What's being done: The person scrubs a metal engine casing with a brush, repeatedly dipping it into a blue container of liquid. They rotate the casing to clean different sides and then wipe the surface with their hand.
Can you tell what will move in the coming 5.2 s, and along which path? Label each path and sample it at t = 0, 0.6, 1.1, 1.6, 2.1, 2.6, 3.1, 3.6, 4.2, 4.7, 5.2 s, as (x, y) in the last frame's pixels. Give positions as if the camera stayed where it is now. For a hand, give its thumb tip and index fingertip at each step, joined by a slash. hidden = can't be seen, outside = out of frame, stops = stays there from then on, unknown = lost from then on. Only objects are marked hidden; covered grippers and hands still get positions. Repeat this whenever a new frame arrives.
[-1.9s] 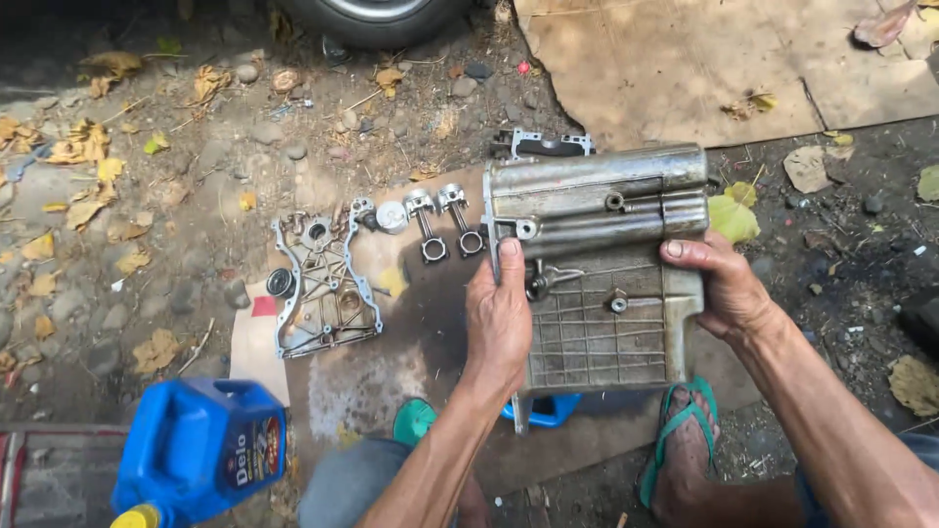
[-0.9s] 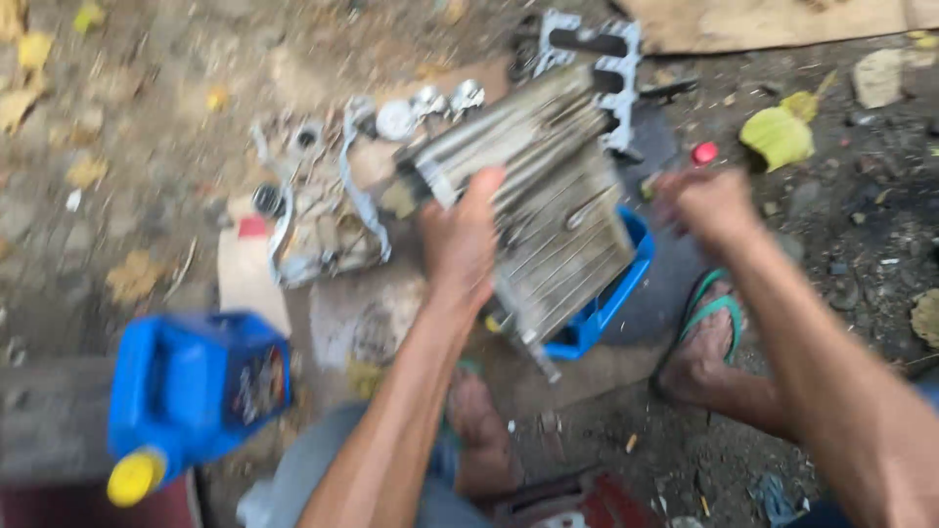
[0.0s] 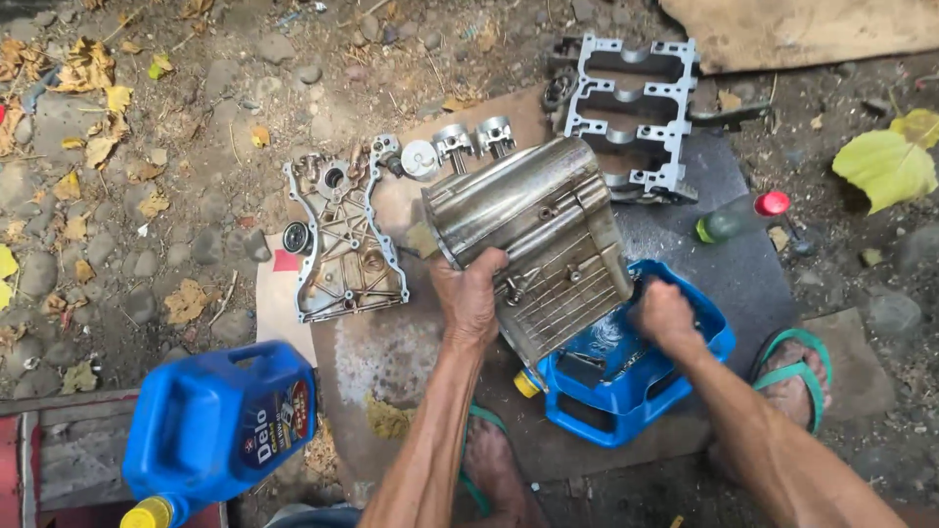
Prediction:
metal engine casing (oil pan): (531, 249) (523, 270) (542, 238) (543, 234) (522, 280) (507, 292) stops
small dark gray scrubbing pad: hidden (664, 289) (587, 247) (573, 251) hidden hidden hidden (536, 276) (554, 243) (523, 265) (523, 267)
left hand: (506, 254)/(497, 239) (505, 249)/(497, 242) (542, 222)/(538, 218) (566, 211)/(554, 220) (509, 251)/(501, 274) (493, 259)/(493, 261) (497, 252)/(496, 262) (500, 249)/(500, 259) (492, 256)/(491, 261) (497, 249)/(496, 252) (492, 236)/(494, 260)
right hand: (646, 304)/(647, 298) (663, 301)/(670, 295) (604, 244)/(597, 238) (581, 243)/(569, 255) (573, 261)/(567, 260) (544, 276)/(534, 279) (566, 262)/(556, 271) (548, 277)/(535, 282) (563, 254)/(554, 244) (533, 265)/(526, 267) (538, 268)/(532, 274)

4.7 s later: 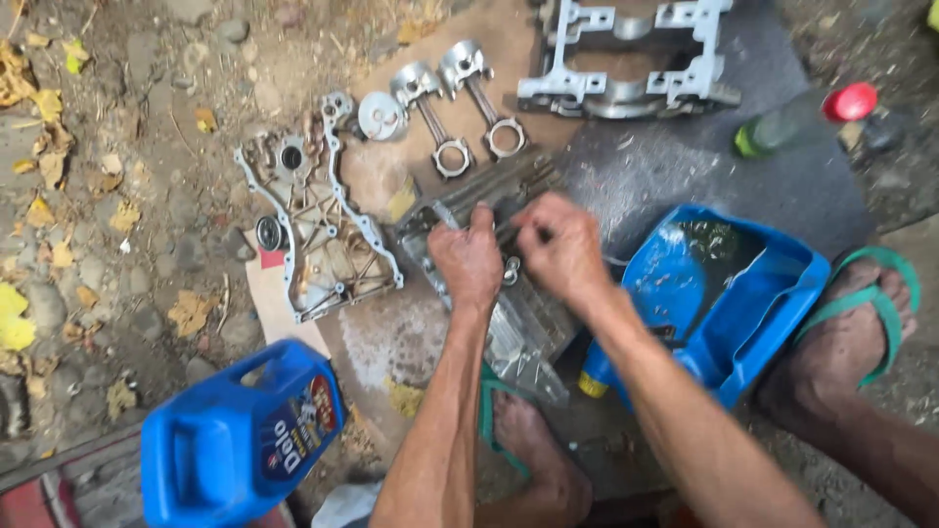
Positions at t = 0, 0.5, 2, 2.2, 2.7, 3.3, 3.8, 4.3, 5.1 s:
small dark gray scrubbing pad: (514, 230) (515, 230) (568, 189) (580, 200) (526, 233) (518, 238) (549, 219) (584, 220) (565, 237)
left hand: (481, 215)/(484, 215) (471, 204)/(481, 226) (472, 197)/(487, 230) (473, 200)/(487, 232) (480, 201)/(490, 241) (492, 213)/(499, 247) (495, 219)/(504, 252) (488, 196)/(495, 231) (487, 187)/(494, 229)
right hand: (527, 228)/(517, 233) (534, 229)/(527, 237) (581, 194)/(568, 199) (599, 208)/(576, 192) (529, 236)/(524, 229) (529, 237)/(519, 238) (555, 224)/(549, 221) (578, 212)/(594, 171) (539, 236)/(548, 233)

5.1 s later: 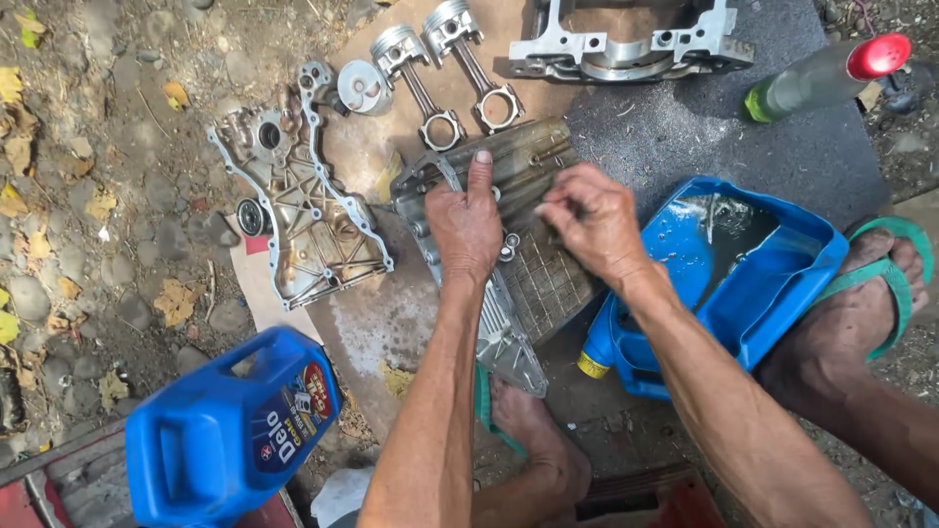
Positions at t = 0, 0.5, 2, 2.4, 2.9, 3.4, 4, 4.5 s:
small dark gray scrubbing pad: (565, 210) (572, 203) (620, 162) (546, 183) (541, 193) (569, 162) (529, 210) (559, 177)
right hand: (538, 209)/(547, 205) (545, 203)/(557, 205) (612, 155)/(626, 161) (539, 181)/(552, 183) (534, 178)/(548, 188) (567, 172)/(583, 167) (518, 203)/(532, 206) (555, 180)/(570, 185)

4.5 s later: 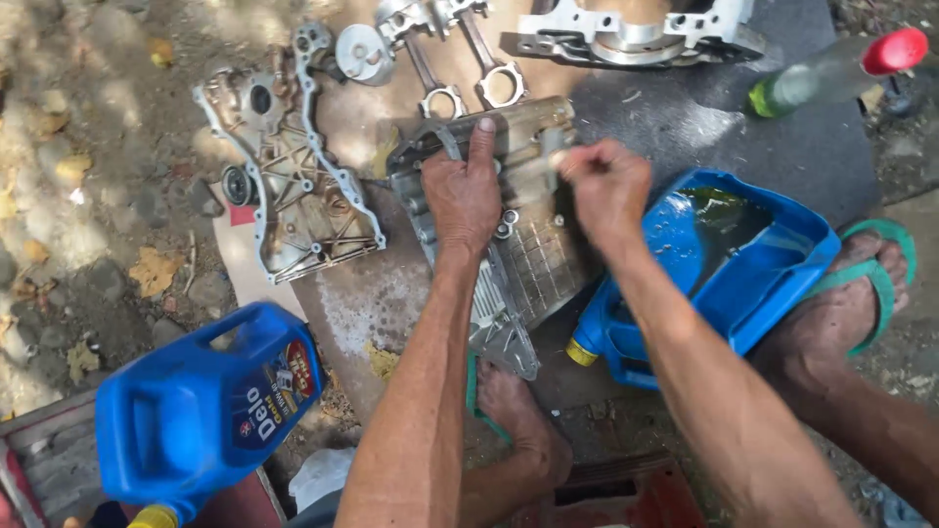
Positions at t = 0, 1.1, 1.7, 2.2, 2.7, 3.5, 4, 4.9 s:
cut-open blue jug basin: (712, 276) (712, 276) (712, 276) (712, 276) (712, 276) (712, 276) (712, 276) (714, 255)
small dark gray scrubbing pad: (558, 158) (545, 203) (543, 204) (539, 214) (593, 175) (598, 266) (589, 278) (641, 184)
left hand: (485, 126)/(490, 173) (477, 124)/(490, 172) (477, 127)/(487, 175) (488, 123)/(481, 196) (494, 119)/(469, 191) (504, 119)/(492, 179) (502, 127)/(503, 166) (497, 124)/(495, 176)
right hand: (554, 161)/(568, 167) (546, 196)/(554, 203) (547, 198)/(549, 200) (548, 205)/(552, 216) (613, 176)/(611, 171) (601, 273)/(602, 267) (594, 290)/(583, 283) (644, 188)/(637, 177)

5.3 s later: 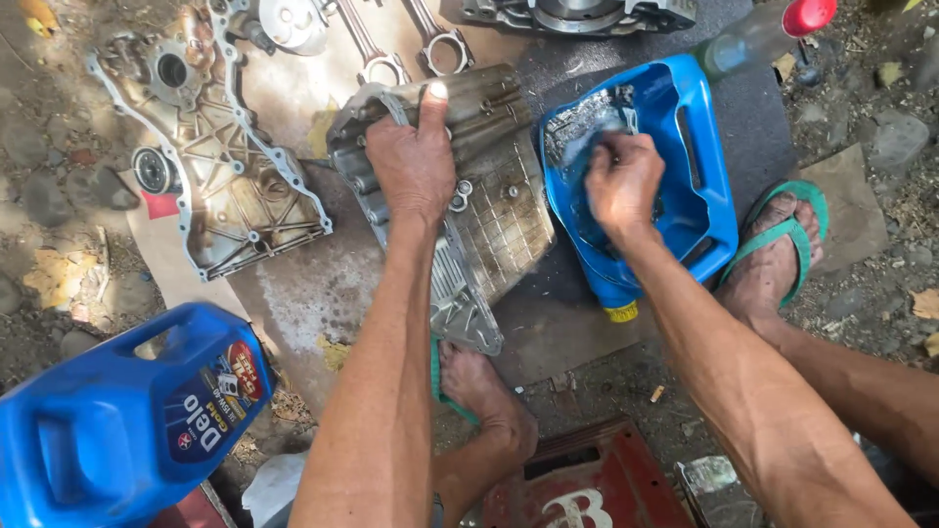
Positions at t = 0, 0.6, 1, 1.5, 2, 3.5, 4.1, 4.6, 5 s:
small dark gray scrubbing pad: (594, 151) (585, 155) (537, 222) (545, 243) (540, 246) (537, 235) (528, 226) (627, 210) (635, 202)
left hand: (438, 88)/(445, 135) (444, 87)/(450, 132) (447, 90)/(455, 104) (447, 89)/(452, 128) (443, 87)/(447, 127) (437, 90)/(447, 114) (435, 93)/(438, 131) (435, 90)/(443, 128) (436, 91)/(442, 136)
right hand: (606, 156)/(602, 141) (605, 170)/(589, 159) (548, 214)/(545, 209) (554, 242)/(551, 232) (551, 249)/(548, 243) (540, 234)/(542, 239) (540, 218)/(530, 214) (653, 245)/(625, 213) (640, 225)/(635, 224)

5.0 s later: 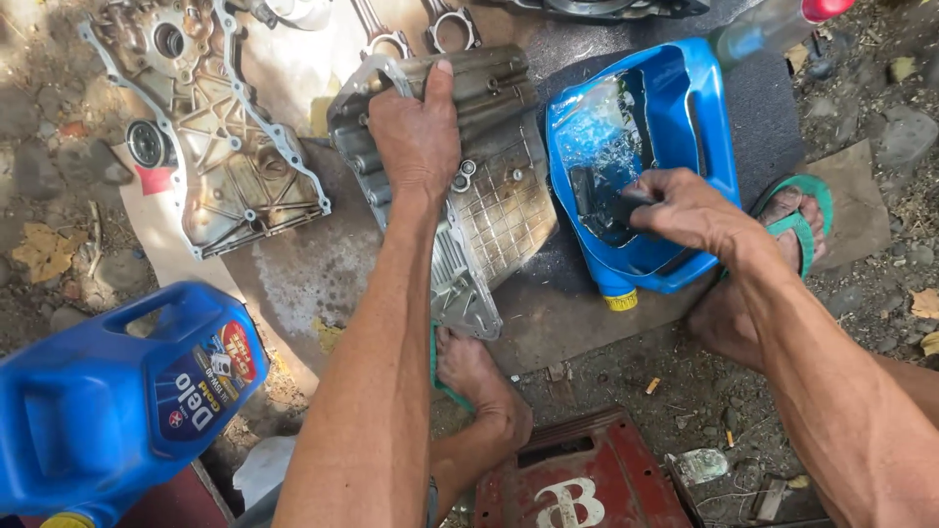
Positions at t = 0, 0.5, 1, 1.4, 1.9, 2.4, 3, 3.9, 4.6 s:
small dark gray scrubbing pad: (637, 192) (608, 184) (626, 194) (622, 300) (529, 227) (510, 238) (532, 213) (523, 206) (549, 191)
left hand: (442, 70)/(447, 116) (441, 70)/(448, 115) (443, 68)/(449, 105) (449, 62)/(449, 110) (444, 67)/(454, 103) (446, 61)/(450, 112) (439, 64)/(442, 105) (439, 58)/(433, 97) (442, 60)/(436, 81)
right hand: (640, 216)/(635, 215) (606, 200)/(611, 160) (632, 211)/(628, 205) (615, 295)/(604, 295) (530, 230)/(542, 227) (520, 234)/(508, 225) (546, 220)/(540, 215) (525, 228)/(526, 211) (488, 239)/(529, 181)

